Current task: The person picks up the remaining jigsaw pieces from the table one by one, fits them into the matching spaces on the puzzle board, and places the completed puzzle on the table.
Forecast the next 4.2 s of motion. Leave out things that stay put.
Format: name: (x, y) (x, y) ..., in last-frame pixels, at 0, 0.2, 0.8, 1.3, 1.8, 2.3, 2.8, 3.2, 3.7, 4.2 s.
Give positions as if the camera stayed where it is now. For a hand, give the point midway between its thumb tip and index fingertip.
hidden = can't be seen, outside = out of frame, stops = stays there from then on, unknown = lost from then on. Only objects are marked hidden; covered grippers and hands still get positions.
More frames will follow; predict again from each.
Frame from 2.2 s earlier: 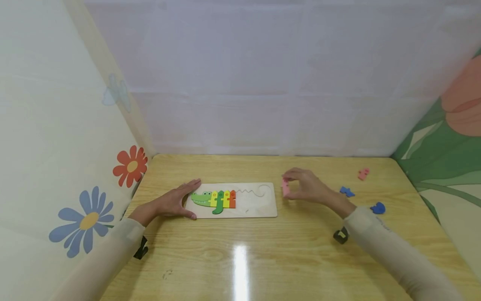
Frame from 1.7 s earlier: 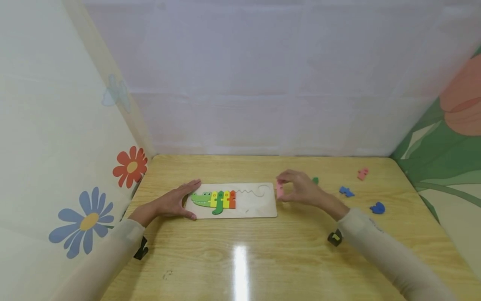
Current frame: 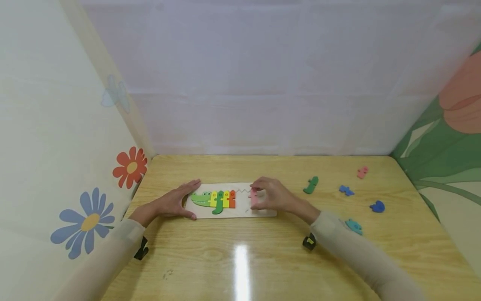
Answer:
light pink puzzle piece: (254, 197) (251, 198) (244, 198) (242, 199) stops
right hand: (243, 199) (240, 199) (234, 200) (230, 200) (228, 199) stops

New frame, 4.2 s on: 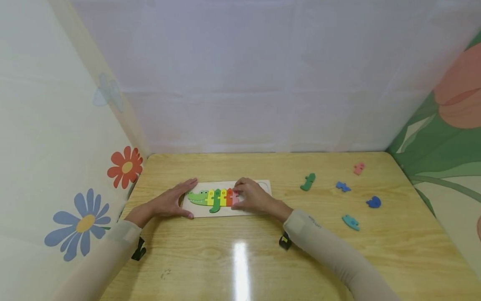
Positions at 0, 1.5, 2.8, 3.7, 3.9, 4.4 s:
right hand: (223, 199) (226, 194) (245, 190) (260, 186) (265, 186) (277, 183)

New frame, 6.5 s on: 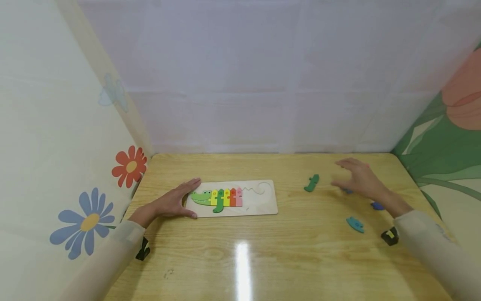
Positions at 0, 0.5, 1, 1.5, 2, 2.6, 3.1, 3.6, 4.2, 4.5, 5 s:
right hand: (327, 173) (334, 172) (342, 171) (348, 171) stops

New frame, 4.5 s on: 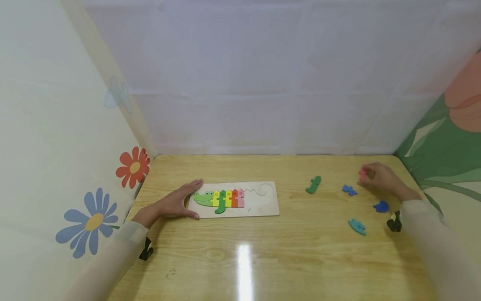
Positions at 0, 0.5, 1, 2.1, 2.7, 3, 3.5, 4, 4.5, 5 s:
darker pink puzzle piece: (364, 176) (363, 175) (364, 176) (365, 176) (361, 175) (359, 174) (351, 176) (342, 179) (333, 180) (325, 182)
right hand: (352, 175) (352, 175) (353, 177) (353, 176) (350, 175) (348, 175) (340, 177) (331, 180) (323, 184) (315, 185)

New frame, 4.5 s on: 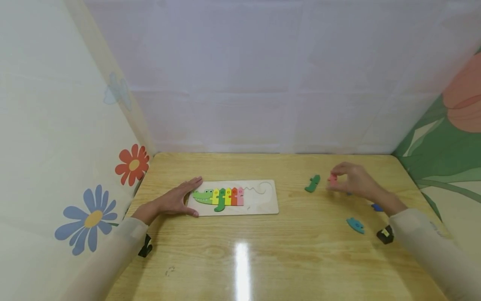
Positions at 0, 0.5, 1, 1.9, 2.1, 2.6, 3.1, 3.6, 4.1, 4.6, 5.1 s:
darker pink puzzle piece: (332, 179) (324, 181) (318, 183) (305, 187) (302, 188) (296, 191) (288, 193) (281, 194) (272, 196) (266, 196) (259, 196)
right hand: (322, 183) (314, 183) (307, 186) (294, 189) (291, 190) (284, 193) (276, 196) (269, 195) (260, 197) (253, 198) (247, 198)

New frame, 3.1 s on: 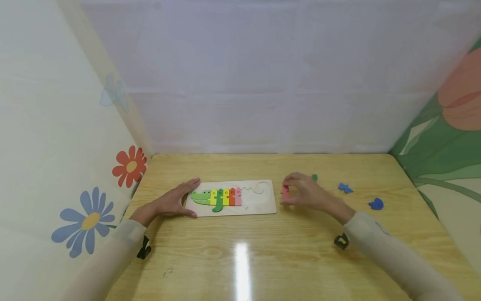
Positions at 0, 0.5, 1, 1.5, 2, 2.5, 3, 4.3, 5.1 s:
darker pink puzzle piece: (286, 193) (278, 194) (269, 196) (263, 196) (257, 197) (251, 196) (247, 196) stops
right hand: (274, 195) (267, 195) (258, 198) (251, 199) (245, 199) (238, 198) (234, 199) stops

